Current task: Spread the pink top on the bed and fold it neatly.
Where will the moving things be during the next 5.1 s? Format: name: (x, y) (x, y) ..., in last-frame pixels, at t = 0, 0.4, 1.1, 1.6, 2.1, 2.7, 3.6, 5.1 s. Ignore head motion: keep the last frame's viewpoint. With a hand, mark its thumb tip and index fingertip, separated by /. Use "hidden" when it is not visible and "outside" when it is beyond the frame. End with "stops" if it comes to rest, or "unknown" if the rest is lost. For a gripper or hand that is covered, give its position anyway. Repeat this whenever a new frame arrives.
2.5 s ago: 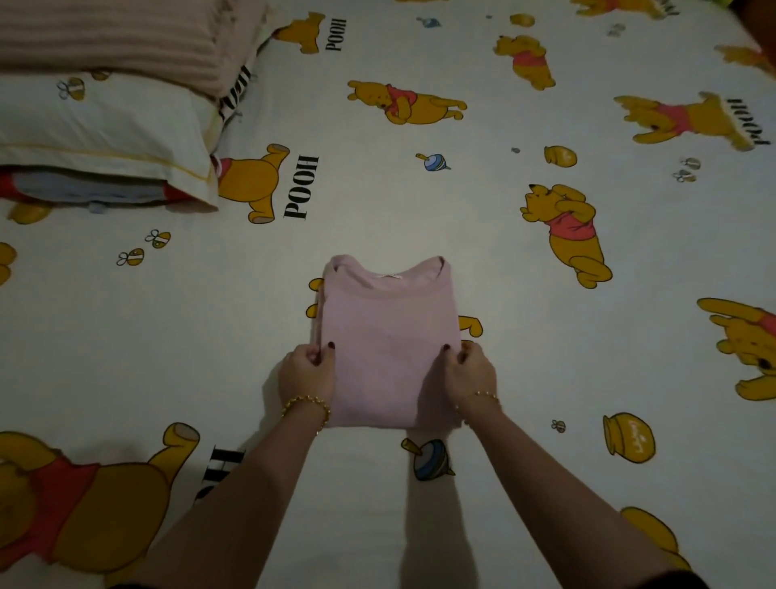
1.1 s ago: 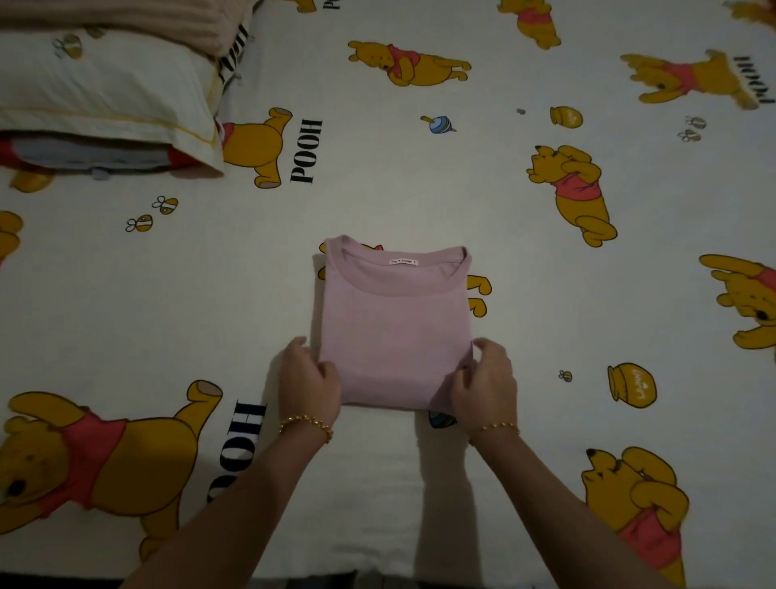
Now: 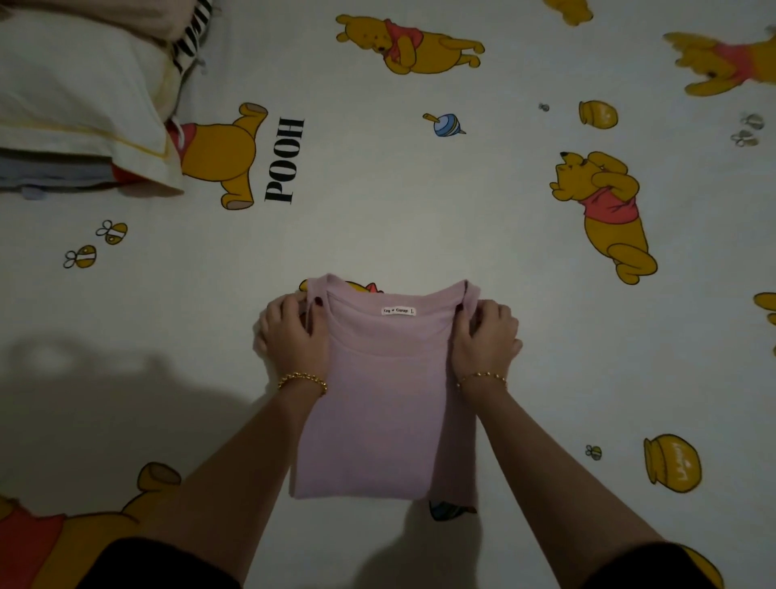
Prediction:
pink top: (387, 395) (391, 363) (380, 415) (188, 569) outside outside outside outside
left hand: (315, 301)/(306, 304) (309, 267)/(305, 270) (306, 366)/(303, 366) (70, 464)/(110, 452) outside outside outside outside
right hand: (468, 306)/(471, 317) (472, 266)/(469, 277) (445, 369)/(447, 384) (331, 494)/(352, 475) outside outside outside outside

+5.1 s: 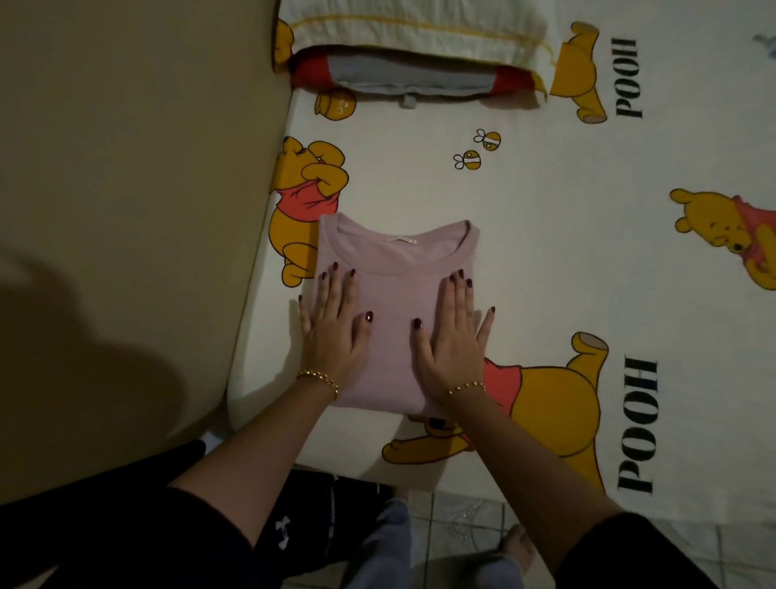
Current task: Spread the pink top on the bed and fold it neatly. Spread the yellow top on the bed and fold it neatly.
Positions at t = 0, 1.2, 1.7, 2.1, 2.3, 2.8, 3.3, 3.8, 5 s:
left hand: (363, 312)/(351, 271) outside outside outside outside outside outside unknown
right hand: (421, 317)/(450, 279) outside outside outside outside outside outside unknown

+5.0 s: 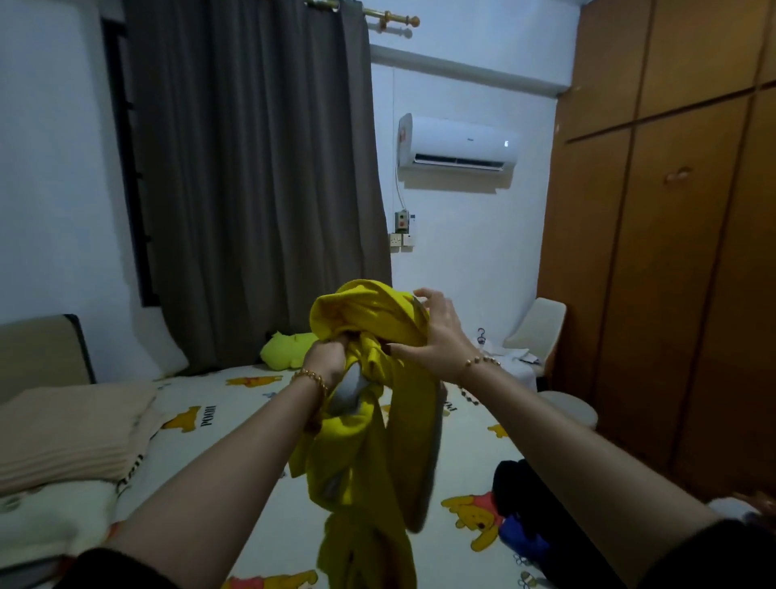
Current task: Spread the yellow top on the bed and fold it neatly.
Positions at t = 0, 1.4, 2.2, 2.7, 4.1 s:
yellow long-sleeved top: (366, 419) (210, 406) (299, 377) (295, 378) (283, 384)
left hand: (342, 337)/(349, 348) (113, 310)/(130, 313) (203, 309)/(193, 326) (236, 310)/(217, 285) (263, 293)/(248, 307)
right hand: (387, 345)/(410, 297) (221, 274)/(218, 279) (336, 251)/(329, 257) (351, 273)/(354, 277) (312, 313)/(307, 321)

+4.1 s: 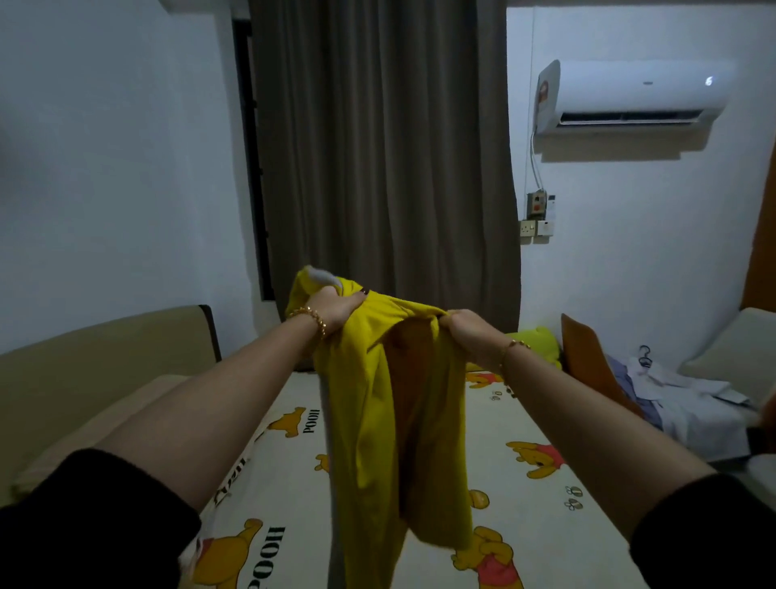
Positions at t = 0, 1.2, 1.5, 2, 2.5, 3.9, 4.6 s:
yellow long-sleeved top: (390, 419) (371, 432) (329, 457) (354, 444) (392, 430) (406, 453) (438, 508)
left hand: (367, 287)/(346, 306) (355, 274)/(367, 281) (378, 294)/(365, 303) (350, 271)/(343, 278) (298, 334)/(293, 325) (364, 429)/(353, 414) (356, 481)/(354, 443)
right hand: (438, 321)/(430, 333) (409, 326)/(408, 335) (364, 346)/(360, 344) (421, 389)/(423, 388) (460, 345)/(468, 328) (493, 386)/(488, 393) (493, 461)/(495, 439)

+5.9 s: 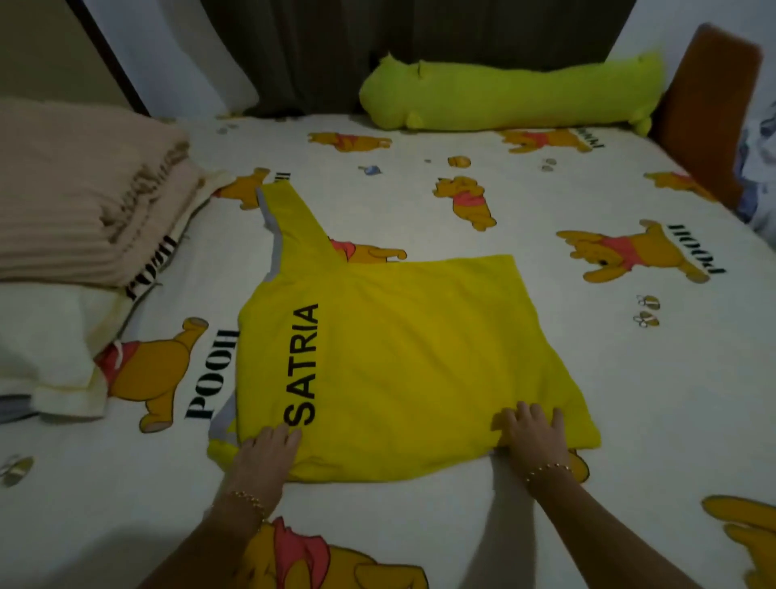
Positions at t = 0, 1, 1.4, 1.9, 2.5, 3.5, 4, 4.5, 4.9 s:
yellow long-sleeved top: (394, 364) (378, 399) (379, 433) (380, 496) (387, 506) (375, 525) (371, 563) stops
left hand: (259, 514)/(295, 448) outside outside outside outside outside unknown
right hand: (529, 475)/(522, 446) (548, 541)/(543, 530) outside/(545, 582) outside outside outside unknown

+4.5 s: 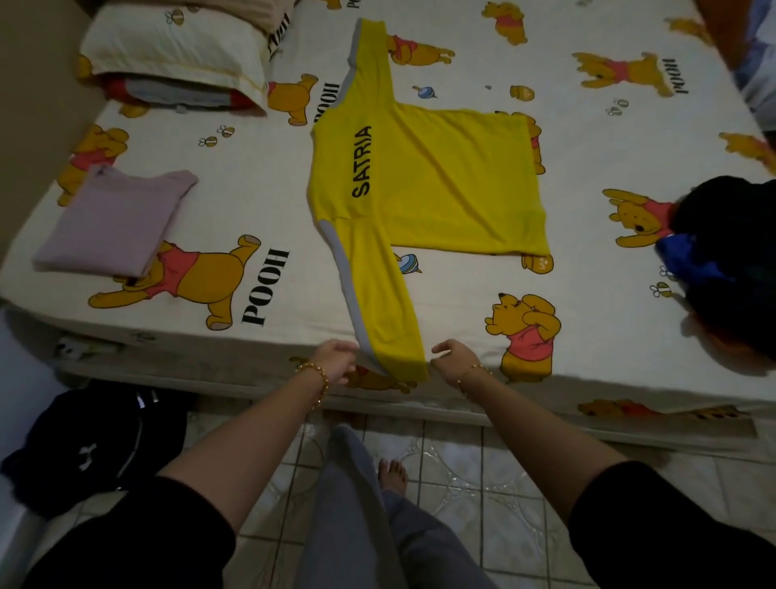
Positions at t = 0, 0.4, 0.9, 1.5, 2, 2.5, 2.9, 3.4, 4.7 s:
yellow long-sleeved top: (422, 180) (422, 180) (422, 180) (414, 170) (386, 163) (355, 164) (369, 171) (394, 181) (349, 88)
left hand: (355, 355)/(359, 348) (329, 272)/(335, 263) (277, 165)/(283, 160) (313, 170)/(308, 187) (289, 169)/(281, 169) (258, 188)/(245, 176) (314, 142)/(311, 131) (377, 113)/(377, 112) (361, 33)/(356, 37)
right hand: (435, 362)/(434, 352) (408, 284)/(406, 278) (357, 152)/(355, 149) (342, 134)/(322, 120) (319, 128)/(313, 121) (295, 136)/(277, 123) (384, 130)/(374, 124) (471, 126)/(469, 122) (388, 26)/(379, 13)

